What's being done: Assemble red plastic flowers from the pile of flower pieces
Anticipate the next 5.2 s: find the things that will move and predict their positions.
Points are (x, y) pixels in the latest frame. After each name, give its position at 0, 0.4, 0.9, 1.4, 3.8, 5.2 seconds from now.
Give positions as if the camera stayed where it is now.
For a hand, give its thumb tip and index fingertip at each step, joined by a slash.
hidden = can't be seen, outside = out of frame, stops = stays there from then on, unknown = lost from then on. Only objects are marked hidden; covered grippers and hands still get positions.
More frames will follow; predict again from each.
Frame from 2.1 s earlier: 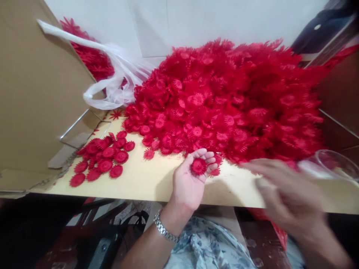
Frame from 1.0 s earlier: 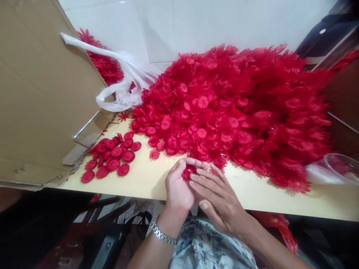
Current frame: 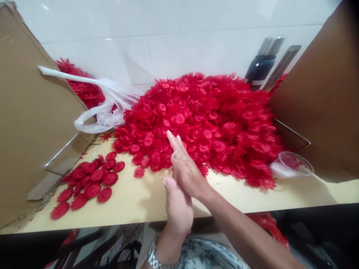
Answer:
left hand: (158, 167)/(178, 151) (184, 179)/(199, 160) (193, 193)/(195, 158) (211, 198)/(201, 157) unknown
right hand: (171, 156)/(169, 133) (191, 146)/(184, 128) (202, 146)/(190, 130) (211, 147)/(201, 129) (194, 172)/(189, 144) (191, 178)/(187, 172)

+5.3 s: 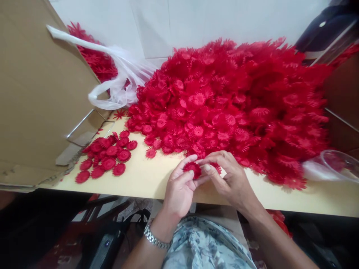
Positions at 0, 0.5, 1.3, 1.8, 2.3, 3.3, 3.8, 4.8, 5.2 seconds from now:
stack of red plastic flower pieces: (192, 170) (193, 182) (196, 181) (197, 187) (198, 181) (200, 183) (197, 191) (199, 192) (200, 184)
left hand: (196, 170)/(197, 156) (202, 177)/(202, 176) (205, 175)/(203, 175) (204, 170)/(202, 182) (201, 173)/(203, 175) (200, 172)/(205, 177) (204, 175)/(200, 191) (205, 175)/(203, 191) (206, 179)/(207, 179)
right hand: (207, 166)/(201, 164) (211, 171)/(206, 172) (229, 153)/(226, 155) (201, 179)/(203, 178) (231, 151)/(228, 145) (235, 151)/(232, 145) (200, 185)/(204, 187) (200, 187)/(203, 188) (238, 150)/(233, 146)

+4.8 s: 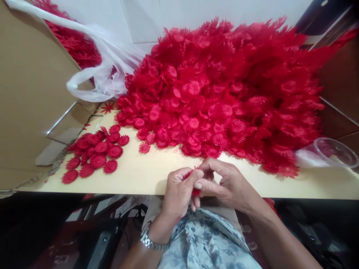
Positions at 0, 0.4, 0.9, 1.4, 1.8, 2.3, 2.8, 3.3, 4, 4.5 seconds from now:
stack of red plastic flower pieces: (195, 186) (196, 178) (197, 185) (196, 182) (200, 186) (193, 176) (195, 178) (189, 175) (186, 176) (185, 178)
left hand: (202, 169)/(199, 184) (203, 173)/(204, 173) (200, 169)/(200, 184) (203, 175)/(202, 178) (204, 172)/(204, 184) (199, 168)/(198, 170) (202, 170)/(202, 173) (197, 167)/(198, 168) (188, 161)/(192, 168) (191, 164)/(193, 171)
right hand: (196, 181)/(199, 181) (234, 141)/(229, 137) (199, 178)/(201, 182) (227, 150)/(223, 141) (205, 174)/(205, 181) (214, 161)/(211, 152) (211, 156)/(209, 163) (190, 178)/(191, 167) (218, 136)/(213, 131) (193, 169)/(189, 165)

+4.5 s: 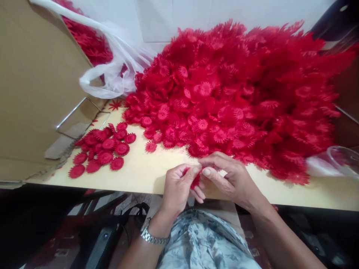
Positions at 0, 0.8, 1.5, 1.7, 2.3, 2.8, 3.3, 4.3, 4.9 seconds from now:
stack of red plastic flower pieces: (194, 179) (192, 166) (199, 157) (199, 151) (200, 149) (207, 156) (197, 153) (193, 148) (189, 144)
left hand: (200, 165)/(201, 172) (195, 149)/(199, 159) (200, 147)/(204, 152) (199, 145)/(200, 154) (197, 145)/(193, 157) (206, 150)/(205, 163) (202, 143)/(203, 141) (204, 143)/(204, 141) (203, 139)/(204, 143)
right hand: (203, 169)/(198, 165) (219, 129)/(213, 129) (202, 146)/(198, 152) (205, 139)/(199, 145) (198, 156)/(198, 141) (217, 139)/(211, 143) (215, 130)/(209, 135) (212, 140)/(215, 149) (229, 129)/(239, 148)

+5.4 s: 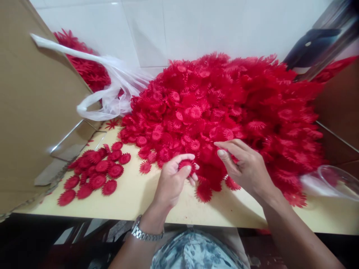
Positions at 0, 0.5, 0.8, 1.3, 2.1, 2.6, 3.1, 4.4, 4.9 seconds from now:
stack of red plastic flower pieces: (186, 167) (191, 180) (194, 178) (189, 175) (190, 179) (190, 180) (188, 178) (184, 177) (190, 189)
left hand: (194, 166)/(195, 158) (197, 164)/(195, 180) (203, 168)/(202, 176) (196, 170)/(196, 172) (200, 174)/(199, 179) (195, 167)/(192, 180) (198, 173)/(195, 180) (190, 169)/(192, 172) (193, 170)/(195, 186)
right hand: (220, 152)/(213, 146) (196, 177)/(197, 174) (201, 163)/(202, 172) (219, 146)/(215, 137) (219, 146)/(217, 150) (195, 172)/(197, 169) (219, 145)/(215, 147) (219, 143)/(213, 137) (190, 182)/(194, 186)

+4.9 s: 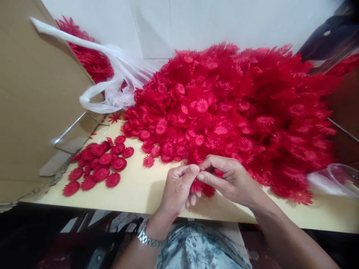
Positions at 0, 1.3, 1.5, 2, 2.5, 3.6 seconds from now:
stack of red plastic flower pieces: (196, 183) (194, 181) (191, 177) (194, 188) (191, 180) hidden
left hand: (199, 164)/(199, 181) (202, 174)/(200, 185) (200, 172)/(197, 181) (196, 169)/(195, 188) (198, 172)/(194, 182) (198, 151)/(197, 137)
right hand: (196, 176)/(200, 180) (229, 139)/(224, 144) (227, 136)/(226, 129) (196, 181)/(201, 187) (226, 145)/(223, 135) (209, 181)/(213, 137)

